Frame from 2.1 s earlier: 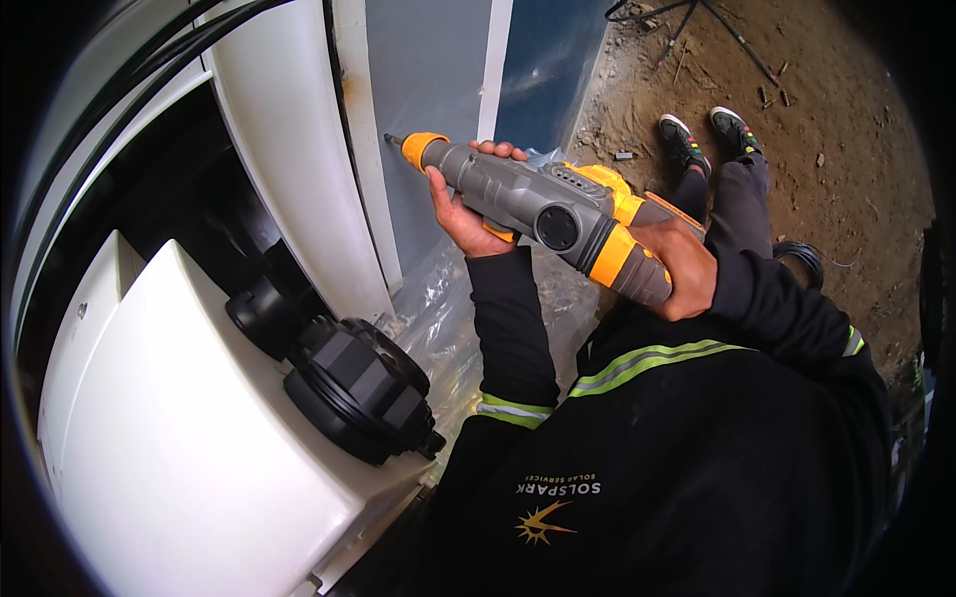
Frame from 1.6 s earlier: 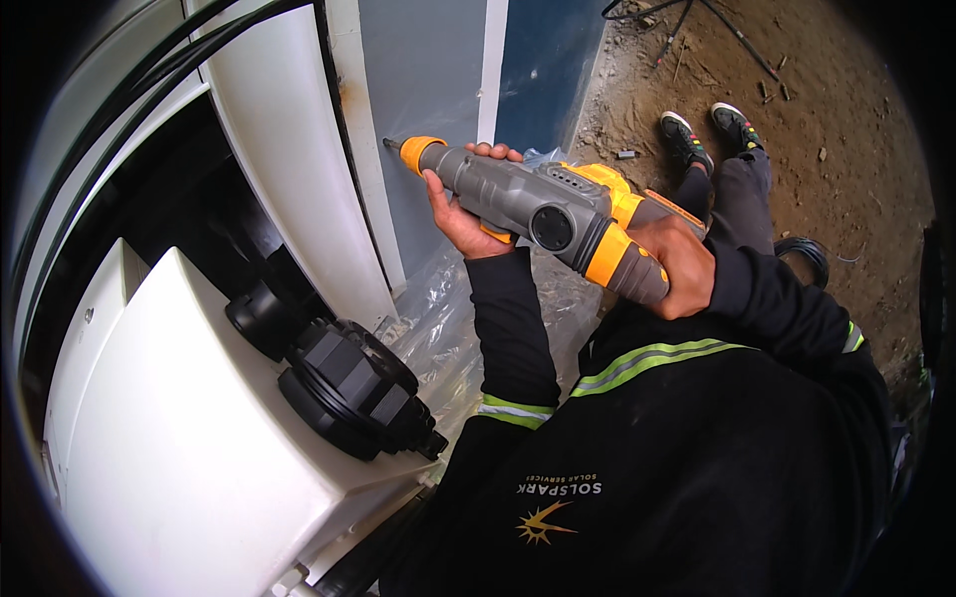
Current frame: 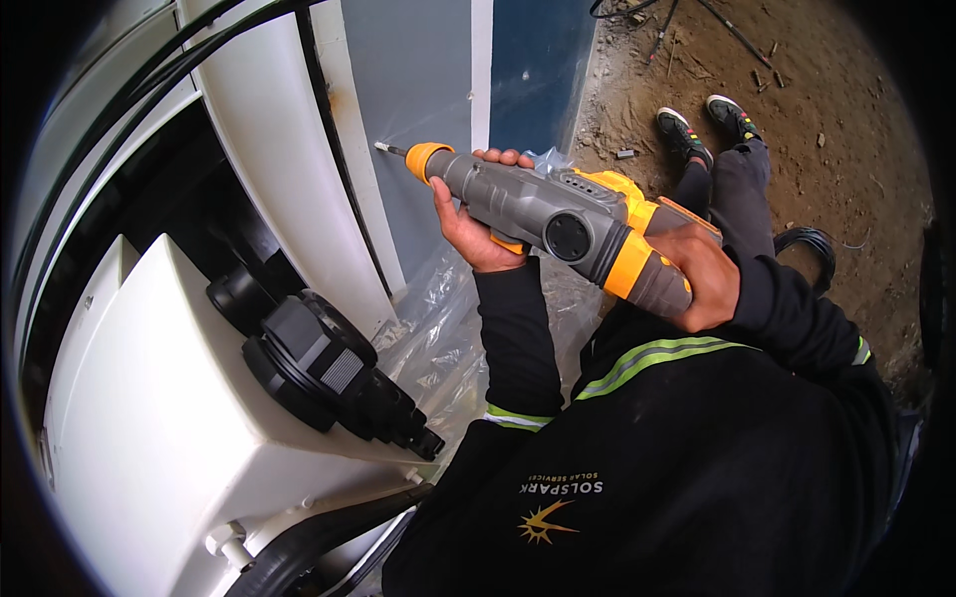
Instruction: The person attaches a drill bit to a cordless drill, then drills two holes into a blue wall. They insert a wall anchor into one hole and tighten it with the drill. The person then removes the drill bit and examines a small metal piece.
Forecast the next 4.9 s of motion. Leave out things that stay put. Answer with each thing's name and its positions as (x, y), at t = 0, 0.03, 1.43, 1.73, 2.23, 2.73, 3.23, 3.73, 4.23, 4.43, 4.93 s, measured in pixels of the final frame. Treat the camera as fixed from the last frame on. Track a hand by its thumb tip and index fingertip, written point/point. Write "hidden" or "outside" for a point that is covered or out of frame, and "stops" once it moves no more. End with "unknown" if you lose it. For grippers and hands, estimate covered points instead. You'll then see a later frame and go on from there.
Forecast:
gray and orange cordless hammer drill: (560, 221) (561, 221) (681, 173) (665, 143) (695, 112) (619, 103) (566, 123) (543, 138) (542, 137) (539, 142) (536, 144)
left hand: (429, 181)/(479, 155) (429, 181)/(479, 156) (645, 101)/(684, 127) (646, 78)/(672, 102) (685, 56)/(699, 72) (546, 78)/(579, 66) (490, 127)/(507, 105) (475, 135)/(491, 114) (467, 136)/(485, 115) stops
right hand: (648, 296)/(621, 262) (649, 296)/(624, 259) (690, 255)/(690, 216) (659, 199)/(667, 175) (680, 174)/(691, 148) (690, 163)/(685, 146) (665, 168)/(652, 151) (640, 179)/(622, 173) (632, 175)/(622, 156) (633, 189)/(619, 171) (624, 190)/(611, 177)

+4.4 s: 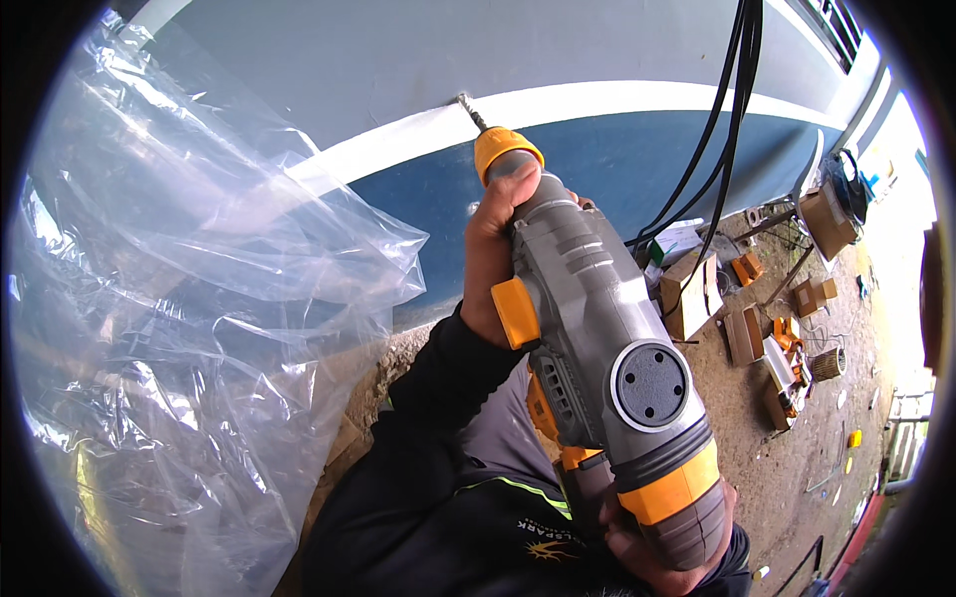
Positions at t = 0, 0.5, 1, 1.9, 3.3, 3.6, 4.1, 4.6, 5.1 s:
gray and orange cordless hammer drill: (600, 325) (594, 323) (599, 321) (622, 311) (620, 303) (616, 300) (619, 297) (617, 295) (611, 291)
left hand: (515, 165)/(566, 197) (512, 164)/(562, 193) (510, 162)/(561, 189) (527, 146)/(569, 171) (526, 135)/(554, 152) (521, 132)/(551, 146) (520, 131)/(552, 145) (516, 127)/(552, 147) (513, 127)/(543, 142)
right hand: (619, 533)/(621, 491) (611, 526)/(614, 492) (615, 527)/(622, 478) (639, 524)/(631, 496) (616, 431)/(605, 418) (610, 424)/(599, 412) (635, 459)/(629, 448) (646, 463)/(640, 455) (645, 460)/(643, 453)

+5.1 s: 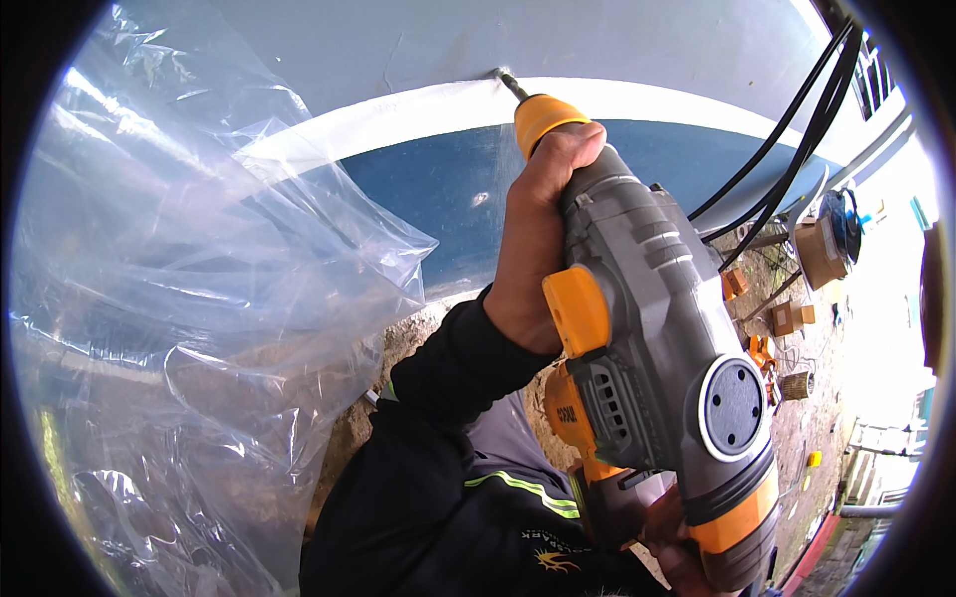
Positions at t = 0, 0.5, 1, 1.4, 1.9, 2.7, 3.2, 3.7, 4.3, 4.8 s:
gray and orange cordless hammer drill: (657, 339) (656, 321) (635, 333) (632, 325) (640, 334) (640, 349) (633, 353) (636, 373) (663, 435) (606, 438)
left hand: (580, 121)/(603, 145) (584, 123)/(595, 138) (570, 127)/(596, 162) (569, 127)/(596, 166) (572, 139)/(604, 179) (582, 146)/(600, 176) (567, 141)/(592, 181) (582, 170)/(608, 209) (641, 252)/(652, 281) (583, 333)/(608, 349)
right hand: (651, 501)/(649, 494) (650, 485)/(650, 480) (645, 523)/(648, 506) (630, 530)/(639, 493) (634, 522)/(643, 495) (628, 526)/(635, 507) (630, 532)/(633, 509) (627, 542)/(637, 518) (636, 578)/(652, 548) (597, 565)/(625, 526)

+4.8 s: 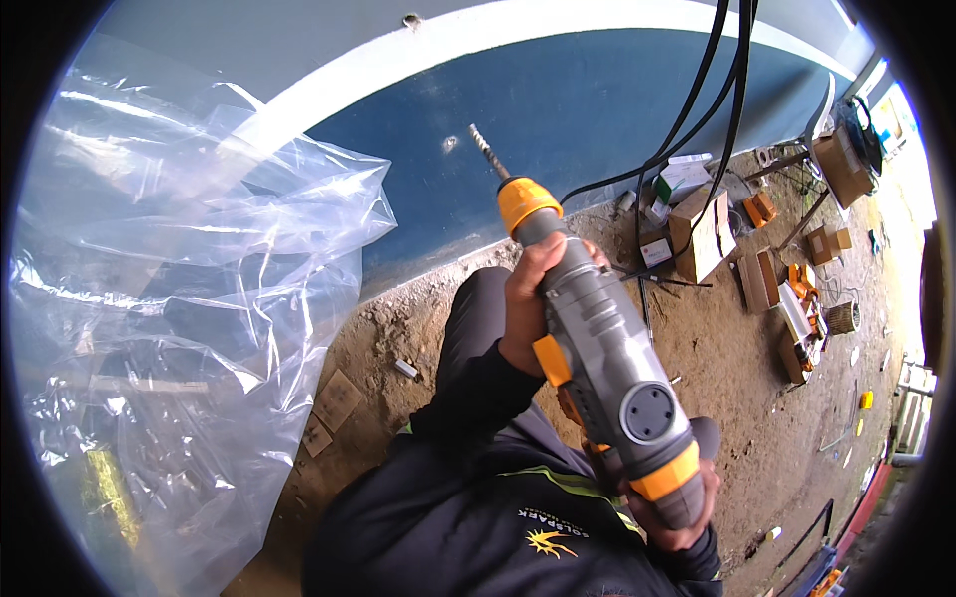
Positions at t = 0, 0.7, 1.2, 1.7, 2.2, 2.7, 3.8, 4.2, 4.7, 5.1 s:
gray and orange cordless hammer drill: (609, 358) (554, 337) (556, 334) (555, 330) (542, 315) (541, 315) (533, 304) (534, 301) (526, 288) (526, 292)
left hand: (547, 233)/(589, 252) (505, 231)/(541, 251) (506, 227)/(537, 248) (507, 224)/(537, 246) (494, 212)/(531, 233) (492, 211)/(531, 231) (489, 204)/(524, 222) (488, 199)/(523, 220) (482, 189)/(518, 211) (485, 193)/(515, 215)
right hand: (624, 517)/(652, 469) (584, 472)/(583, 456) (570, 475)/(588, 436) (574, 470)/(586, 433) (573, 464)/(576, 427) (571, 463)/(574, 425) (565, 448)/(567, 407) (566, 441)/(565, 412) (560, 426)/(560, 400) (553, 422)/(555, 399)

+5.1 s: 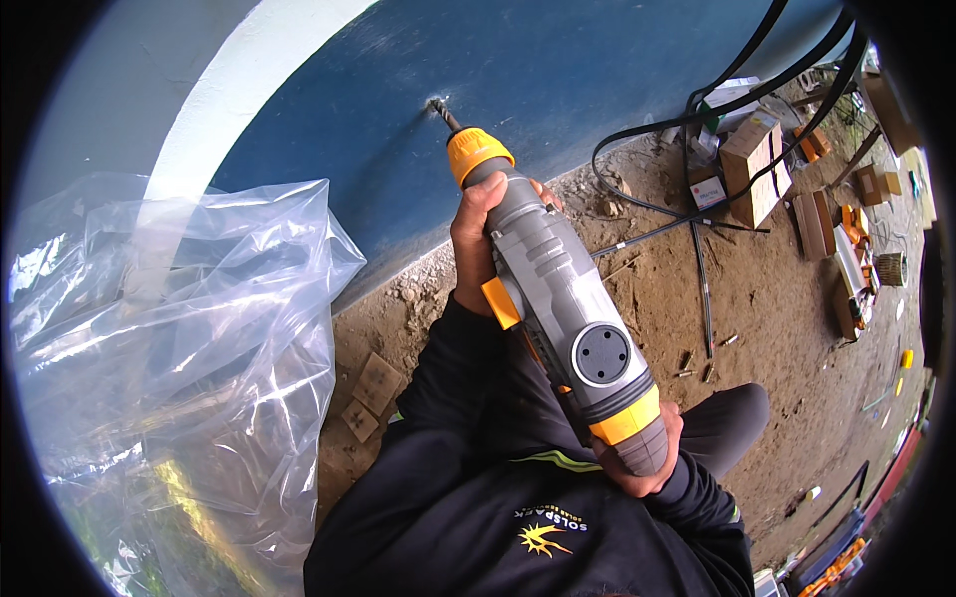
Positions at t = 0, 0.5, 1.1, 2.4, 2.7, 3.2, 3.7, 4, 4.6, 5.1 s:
gray and orange cordless hammer drill: (562, 303) (559, 300) (555, 300) (589, 367) (644, 376) (658, 349) (609, 354) stops
brass sleeve anchor bolt: (686, 360) (686, 360) (686, 360) (686, 360) (686, 360) (686, 360) (686, 360) (686, 360) (707, 360) (746, 360)
left hand: (488, 176)/(537, 195) (484, 170)/(533, 189) (478, 169)/(530, 188) (535, 259)/(580, 270) (626, 281)/(644, 293) (636, 246)/(633, 249) (610, 273)/(597, 276) (619, 278)/(600, 281) (619, 280)/(593, 287) (616, 281)/(592, 286)
right hand: (598, 445)/(601, 421) (597, 447)/(599, 415) (592, 439)/(594, 416) (613, 508)/(622, 476) (641, 489)/(651, 465) (681, 363)/(682, 360) (626, 371)/(622, 373) (645, 368)/(648, 373) (684, 354)/(686, 351) (731, 354)/(732, 326)

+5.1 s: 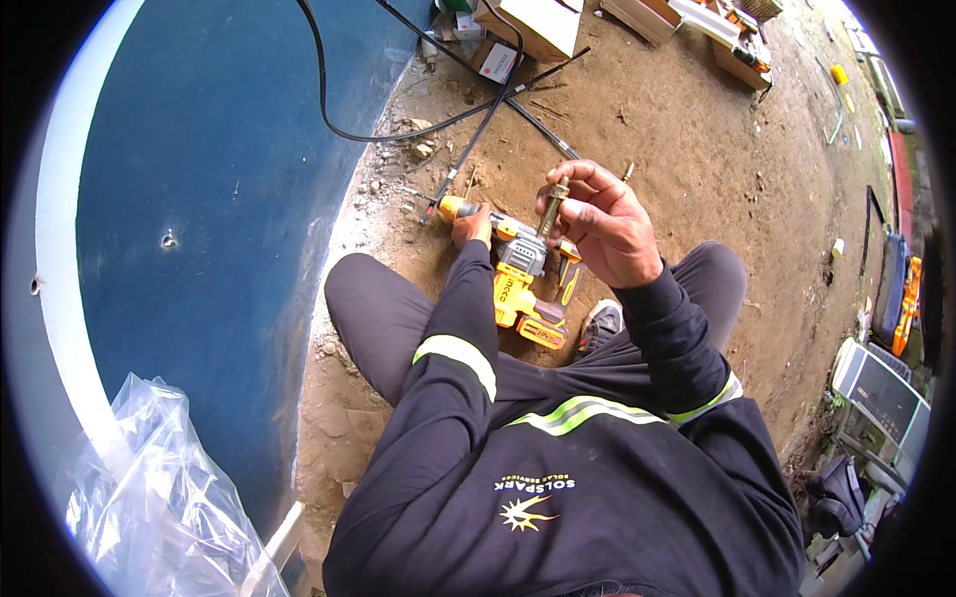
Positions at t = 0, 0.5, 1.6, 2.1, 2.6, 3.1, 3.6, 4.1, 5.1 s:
gray and orange cordless hammer drill: (521, 266) (500, 298) stops
brass sleeve anchor bolt: (553, 209) (553, 188) (530, 203) (497, 214) (481, 239) (474, 248) (234, 253) (170, 244) (173, 245)
left hand: (484, 202)/(471, 222) (415, 153)/(413, 158) (192, 229)/(197, 249) (199, 246)/(174, 239) (218, 247)/(176, 233) (222, 221)/(178, 228) (142, 324)/(133, 334) (143, 315)/(131, 328) (149, 313)/(134, 328)
right hand: (569, 204)/(551, 174) (576, 180)/(554, 163) (545, 187)/(536, 178) (517, 208)/(514, 193) (494, 232)/(494, 219) (491, 241)/(487, 227) (259, 247)/(257, 230) (196, 237)/(195, 226) (191, 246)/(194, 239)

